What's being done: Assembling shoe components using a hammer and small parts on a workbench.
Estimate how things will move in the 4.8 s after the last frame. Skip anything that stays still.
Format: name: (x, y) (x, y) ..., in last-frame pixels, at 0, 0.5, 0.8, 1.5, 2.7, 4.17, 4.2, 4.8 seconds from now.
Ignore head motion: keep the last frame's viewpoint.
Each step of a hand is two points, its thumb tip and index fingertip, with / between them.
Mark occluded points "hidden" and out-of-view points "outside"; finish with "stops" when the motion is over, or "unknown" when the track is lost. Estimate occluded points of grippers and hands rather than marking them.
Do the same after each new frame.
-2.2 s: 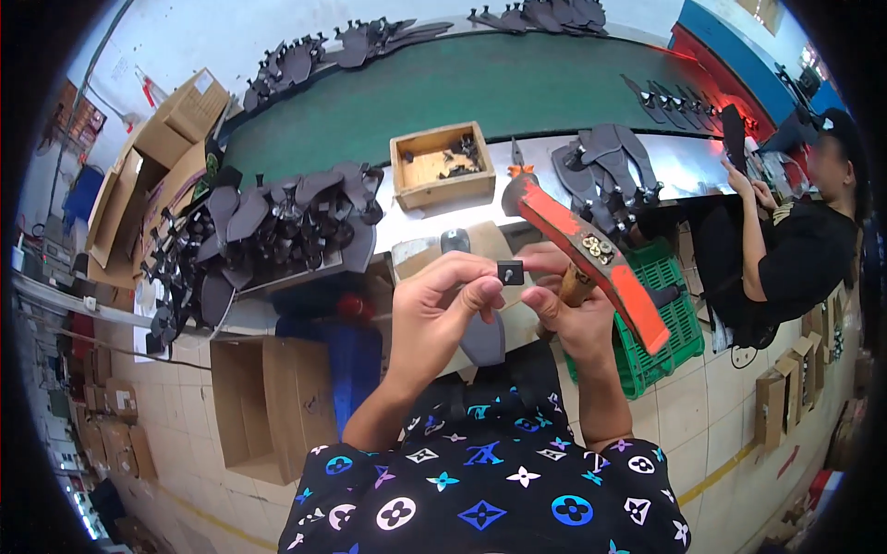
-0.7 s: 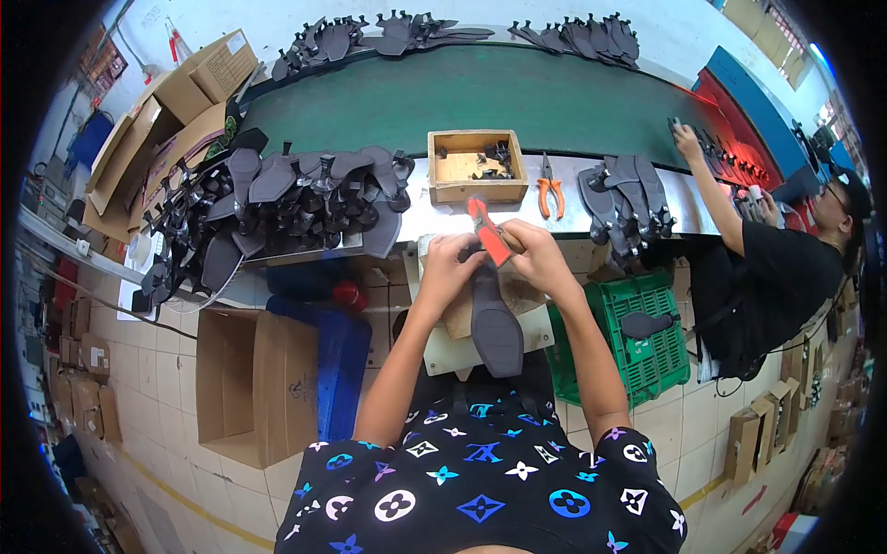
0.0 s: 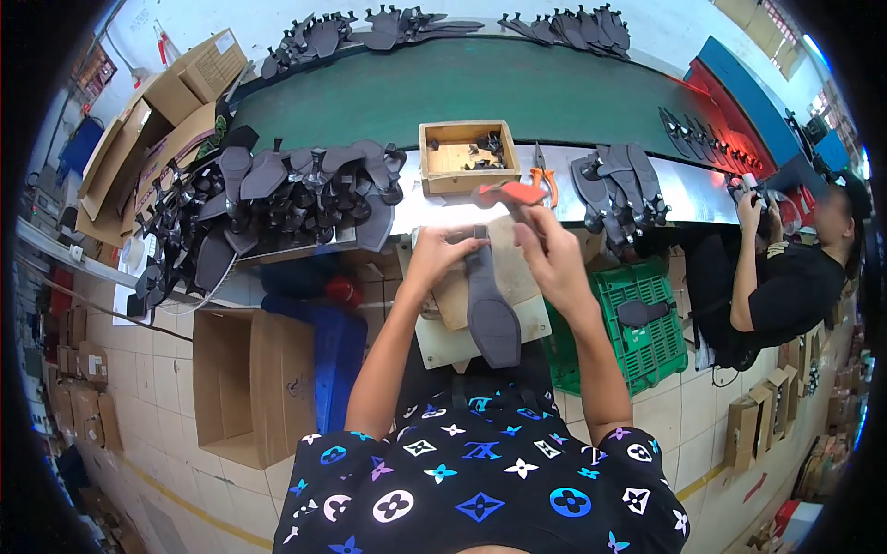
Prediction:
red-headed hammer with wooden handle: (518, 206) (579, 246) (599, 246) (489, 268) (486, 280) (503, 299) (503, 299) (548, 358)
dark gray heeled shoe sole: (489, 302) (491, 305) (491, 308) (492, 395) (179, 135) hidden hidden hidden
dark gray heeled shoe sole: hidden hidden hidden hidden hidden (512, 247) (485, 232) (496, 291)
small black heel tip: (481, 233) (482, 235) (480, 239) (503, 332) hidden hidden hidden hidden
left hand: (479, 242)/(481, 227) (484, 255)/(466, 205) (482, 261)/(460, 199) (508, 354)/(514, 367) (161, 171)/(161, 185) (470, 259)/(433, 207) (467, 261)/(425, 216) (478, 230)/(442, 193)
right hand: (513, 233)/(515, 220) (544, 265)/(553, 231) (541, 268)/(546, 241) (499, 279)/(499, 259) (549, 272)/(536, 260) (501, 276)/(515, 215) (489, 282)/(519, 207) (551, 371)/(560, 374)

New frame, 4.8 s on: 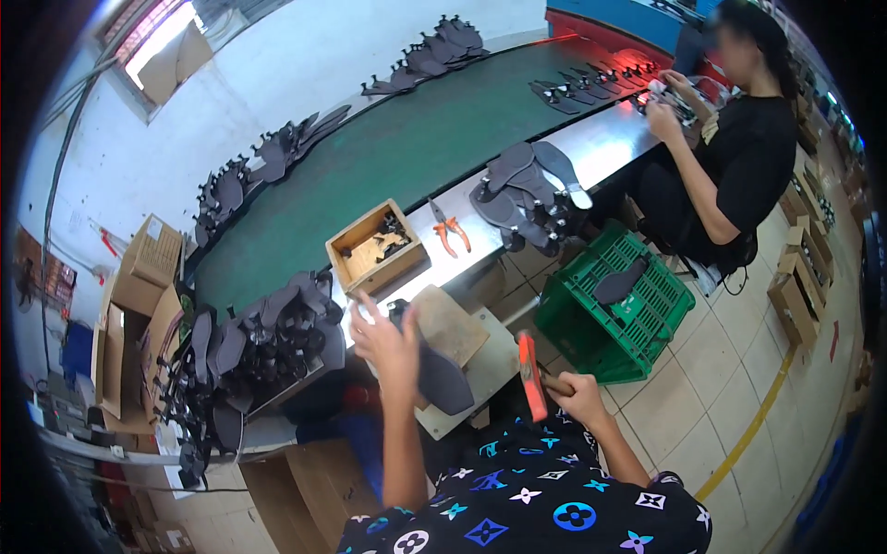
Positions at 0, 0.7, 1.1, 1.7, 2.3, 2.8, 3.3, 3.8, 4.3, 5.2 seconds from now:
red-headed hammer with wooden handle: (541, 378) (542, 339) (531, 318) (526, 319) (469, 267) (504, 307) (427, 264) (408, 303) (425, 293) (445, 328)
dark gray heeled shoe sole: (431, 364) (425, 366) (425, 366) (425, 366) (425, 366) (425, 366) (436, 354) (454, 370) stops
small black heel tip: hidden hidden hidden hidden (409, 307) (433, 360) (409, 302) (411, 312) (413, 320) hidden
left hand: (408, 309)/(362, 296) (391, 248)/(384, 244) (382, 247)/(378, 247) (384, 254)/(387, 246) (396, 321)/(398, 317) (426, 380)/(409, 363) (414, 306)/(396, 289) (418, 330)/(409, 318) (416, 331)/(410, 315) (430, 344)/(391, 305)
right hand: (547, 390)/(558, 387) (525, 358)/(530, 370) (515, 339)/(516, 345) (508, 340)/(516, 347) (435, 321)/(424, 296) (447, 369)/(438, 352) (417, 306)/(418, 297) (422, 317)/(411, 306) (440, 325)/(437, 316) (465, 354)/(467, 346)

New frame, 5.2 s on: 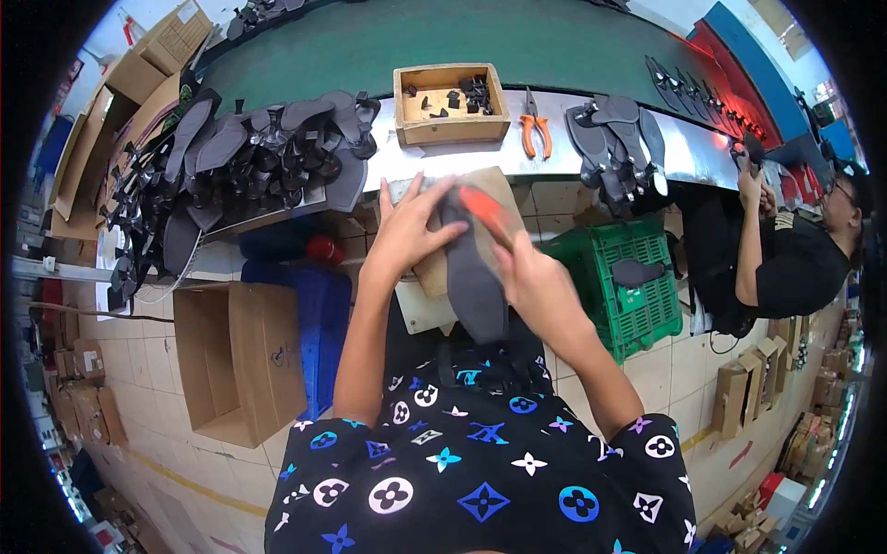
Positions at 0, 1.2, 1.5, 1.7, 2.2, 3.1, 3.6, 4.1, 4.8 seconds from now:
red-headed hammer with wooden handle: (495, 224) (472, 227) (472, 227) (472, 227) (472, 227) (472, 227) (492, 239) (606, 312) (617, 222)
dark gray heeled shoe sole: (473, 274) (478, 417) (489, 369) (351, 241) hidden hidden hidden hidden hidden
dark gray heeled shoe sole: (651, 143) hidden hidden hidden hidden (699, 148) (470, 293) (462, 243) (464, 251)
left hand: (462, 233)/(440, 172) (493, 378)/(483, 369) (480, 319)/(469, 297) (289, 225)/(273, 221) (108, 276)/(110, 274) (213, 299)/(212, 282) (487, 252)/(490, 236) (447, 171)/(418, 131) (479, 116)/(475, 120)
right hand: (507, 262)/(511, 254) (499, 360)/(473, 330) (496, 296)/(479, 267) (511, 241)/(491, 223) (578, 244)/(564, 243) (681, 157)/(688, 162) (496, 230)/(518, 181) (583, 332)/(580, 339) (579, 229)/(576, 224)

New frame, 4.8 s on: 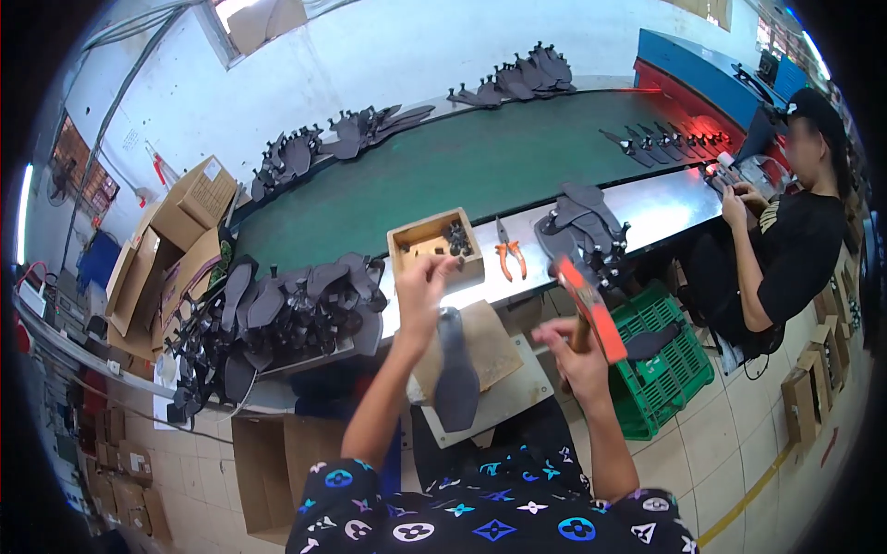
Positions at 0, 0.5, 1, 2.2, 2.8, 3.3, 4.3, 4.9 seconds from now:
red-headed hammer with wooden handle: (586, 313) (508, 281) (451, 308) (537, 330) (467, 360) (461, 368) stops
dark gray heeled shoe sole: (455, 374) (455, 374) (469, 388) (469, 388) (478, 470) (468, 510) (140, 365) hidden
small black heel tip: (459, 260) (465, 306) hidden (450, 328) (465, 409) (476, 461) (139, 427) hidden
left hand: (450, 262)/(449, 264) (447, 307)/(434, 296) (452, 334)/(447, 319) (457, 348)/(421, 297) (464, 430)/(471, 435) (466, 477)/(487, 487) (140, 415)/(147, 415) (170, 408)/(168, 406)
right hand: (546, 333)/(546, 329) (475, 314)/(472, 303) (454, 327)/(452, 315) (501, 364)/(503, 352) (489, 364)/(478, 347) (481, 479)/(465, 450) (478, 364)/(468, 349) (597, 260)/(600, 254)

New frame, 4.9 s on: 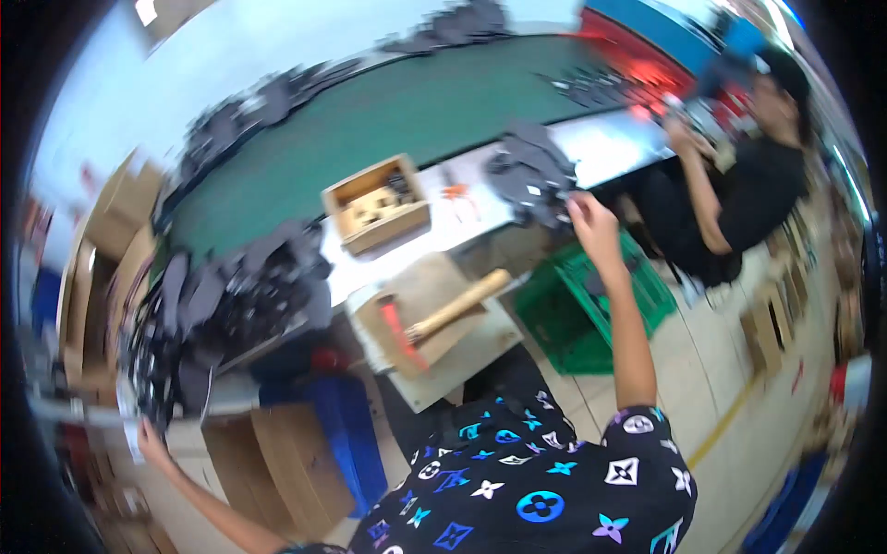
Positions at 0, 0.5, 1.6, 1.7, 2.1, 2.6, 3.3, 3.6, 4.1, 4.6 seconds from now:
red-headed hammer with wooden handle: (432, 323) (432, 323) (537, 328) (572, 347) (580, 336) (553, 254) (533, 279) (529, 284) (477, 236) (422, 260)
dark gray heeled shoe sole: hidden (559, 157) (440, 339) (444, 333) (431, 327) (431, 327) (431, 327) (431, 327) (437, 331) (459, 344)
small black heel tip: hidden hidden hidden hidden hidden (470, 271) (468, 333) (471, 337) (446, 289) (436, 288)
left hand: (144, 415)/(142, 414) (206, 349)/(207, 336) (410, 285)/(388, 268) (402, 270)/(377, 253) (401, 203)/(397, 194) (458, 294)/(458, 287) (463, 347)/(449, 318) (459, 356)/(458, 321) (420, 288)/(389, 259) (428, 296)/(420, 283)
right hand: (572, 203)/(574, 198) (571, 157)/(582, 163) (532, 350)/(540, 356) (555, 367)/(557, 375) (561, 355)/(555, 362) (511, 298)/(497, 275) (482, 339)/(476, 327) (479, 340)/(474, 325) (456, 297)/(455, 287) (437, 285)/(430, 270)

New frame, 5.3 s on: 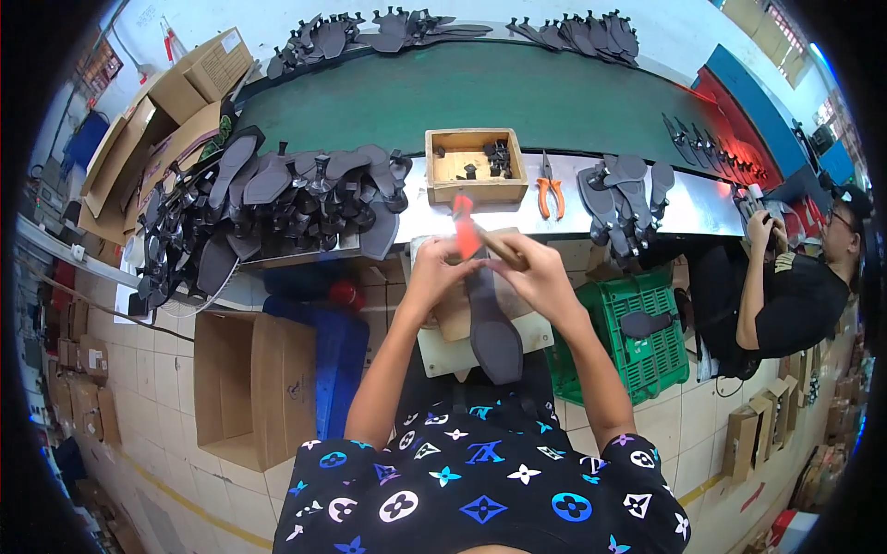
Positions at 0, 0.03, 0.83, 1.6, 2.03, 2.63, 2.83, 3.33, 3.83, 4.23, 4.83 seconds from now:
red-headed hammer with wooden handle: (482, 237) (495, 234) (573, 261) (482, 291) (498, 297) (498, 297) (498, 297) (498, 297) (491, 294) (571, 380) (599, 277)
dark gray heeled shoe sole: (491, 320) (491, 321) (491, 322) (499, 424) (478, 470) (284, 121) (232, 157) hidden hidden hidden hidden
dark gray heeled shoe sole: (660, 190) (660, 190) (660, 190) (660, 190) (660, 190) (660, 190) (660, 190) (658, 170) (396, 219) (459, 292) (473, 292)
small black heel tip: (480, 254) (479, 254) (479, 257) (505, 361) (525, 422) hidden hidden hidden hidden hidden hidden
left hand: (485, 266)/(477, 249) (482, 267)/(476, 250) (481, 286)/(450, 226) (501, 382)/(510, 396) (509, 439)/(521, 465) (253, 164)/(247, 180) (204, 171)/(194, 181) (213, 177)/(191, 173) (414, 234)/(406, 221) (470, 244)/(450, 207) (504, 210)/(512, 192)
right hand: (505, 264)/(503, 245) (505, 265)/(504, 245) (560, 301)/(562, 274) (502, 327)/(499, 302) (531, 444)/(518, 413) (574, 278)/(577, 240) (639, 256)/(643, 244) (650, 166)/(655, 169) (494, 289)/(517, 260) (566, 383)/(579, 395) (572, 288)/(569, 270)

